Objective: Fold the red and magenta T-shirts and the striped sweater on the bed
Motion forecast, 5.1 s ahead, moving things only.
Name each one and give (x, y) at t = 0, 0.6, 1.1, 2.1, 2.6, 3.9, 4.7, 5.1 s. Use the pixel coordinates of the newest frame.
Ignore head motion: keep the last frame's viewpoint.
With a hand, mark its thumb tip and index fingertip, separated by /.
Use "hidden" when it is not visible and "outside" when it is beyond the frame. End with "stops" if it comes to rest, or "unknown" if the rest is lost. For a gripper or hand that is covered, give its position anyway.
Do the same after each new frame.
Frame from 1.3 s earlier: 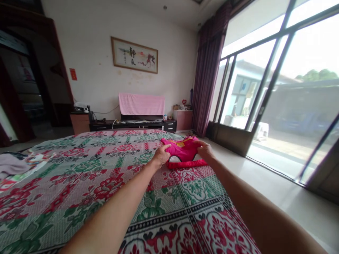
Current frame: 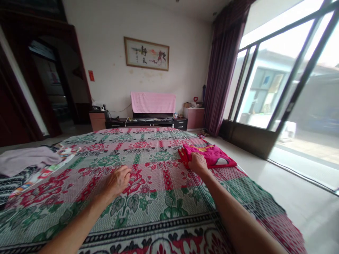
pale lilac garment: (26, 159) (26, 159) (26, 159) (26, 159) (26, 159) hidden (40, 171) (43, 184)
left hand: (128, 172)/(132, 172) (128, 172)/(132, 172) (128, 173)/(133, 173) (128, 173)/(132, 176) (98, 175)/(102, 177) unknown
right hand: (189, 160)/(190, 157) (192, 156)/(191, 155) (182, 157)/(183, 150) (157, 172)/(156, 172) (158, 172)/(156, 173) stops

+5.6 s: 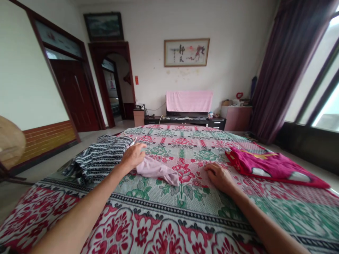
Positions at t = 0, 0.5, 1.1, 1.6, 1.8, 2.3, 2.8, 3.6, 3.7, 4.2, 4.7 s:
pale lilac garment: (154, 169) (154, 169) (154, 169) (133, 163) (126, 161) (110, 157) (103, 147) (101, 155) (100, 154) (99, 156) (91, 154)
black-and-white striped sweater: (101, 159) (99, 157) (170, 185) (170, 180) (172, 180) (178, 171) (175, 171) stops
left hand: (143, 153)/(148, 149) (109, 146)/(109, 150) (169, 161)/(174, 162) unknown
right hand: (209, 171)/(204, 171) (207, 172)/(203, 171) (207, 169)/(206, 165) (186, 182)/(181, 165) (191, 171)/(187, 166) (198, 165)/(201, 151) (193, 172)/(190, 163) stops

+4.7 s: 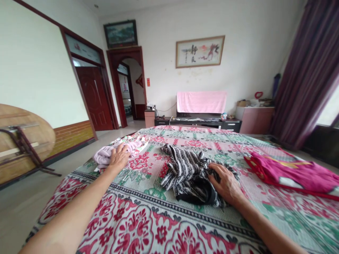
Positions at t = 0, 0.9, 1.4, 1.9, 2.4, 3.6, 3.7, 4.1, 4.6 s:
black-and-white striped sweater: (191, 174) (190, 173) (193, 174) (194, 176) (192, 173) (190, 175) (190, 176) (199, 170) (196, 174)
left hand: (125, 156)/(129, 158) (172, 170)/(171, 164) (172, 171)/(172, 175) (163, 159)/(163, 170) (153, 153)/(158, 156) (160, 163)/(161, 169) (160, 163)/(160, 169) (152, 158)/(153, 163) (155, 158)/(153, 151)
right hand: (211, 175)/(208, 168) (218, 177)/(209, 168) (219, 177)/(215, 168) (228, 174)/(225, 167) (234, 171)/(232, 166) (212, 179)/(210, 183) (215, 173)/(217, 181) (253, 162)/(248, 162) (255, 171)/(264, 161)

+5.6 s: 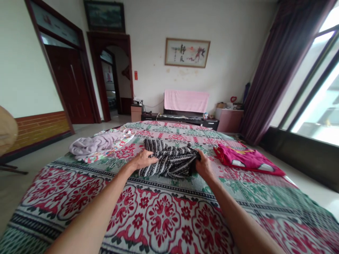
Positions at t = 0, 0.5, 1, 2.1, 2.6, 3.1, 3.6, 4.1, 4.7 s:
black-and-white striped sweater: (171, 159) (171, 161) (168, 162) (165, 160) (171, 157) (171, 146) (174, 146) (172, 152) (172, 154)
left hand: (158, 160)/(153, 163) (153, 156)/(145, 159) (151, 156)/(147, 162) (153, 152)/(148, 156) (157, 150)/(158, 150) unknown
right hand: (196, 159)/(192, 150) (201, 156)/(194, 146) (177, 169)/(174, 156) (174, 181)/(169, 162) (173, 155)/(173, 155) (184, 148)/(184, 145) (191, 146)/(191, 150) (208, 143)/(206, 145) (201, 152)/(206, 146)

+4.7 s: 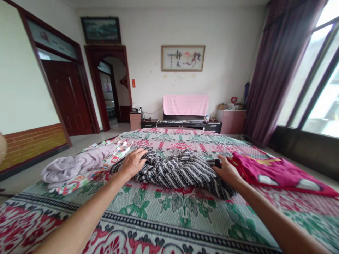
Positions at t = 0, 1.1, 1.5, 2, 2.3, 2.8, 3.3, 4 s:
black-and-white striped sweater: (176, 171) (183, 175) (176, 177) (179, 183) (178, 185) (181, 182) (176, 173) (176, 182)
left hand: (144, 158)/(148, 151) (156, 160)/(153, 160) (167, 160)/(167, 163) (148, 208)/(155, 210) (160, 189)/(160, 189) (163, 177)/(165, 176) unknown
right hand: (213, 166)/(217, 157) (215, 157)/(210, 156) (210, 186)/(199, 179) (220, 173)/(210, 170) (214, 187)/(204, 178) (233, 184)/(218, 169) (216, 164)/(211, 158) (200, 168)/(196, 147)

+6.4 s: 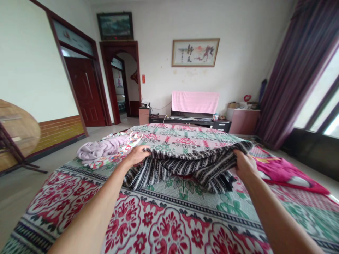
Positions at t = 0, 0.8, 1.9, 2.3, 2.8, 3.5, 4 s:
black-and-white striped sweater: (185, 166) (181, 173) (182, 135) (182, 152) (183, 150) (182, 169) (181, 166)
left hand: (151, 154)/(150, 153) (149, 161)/(149, 163) (156, 135)/(156, 133) (158, 159)/(157, 161) (149, 146)/(149, 149) (149, 147)/(147, 151) (148, 147)/(146, 149)

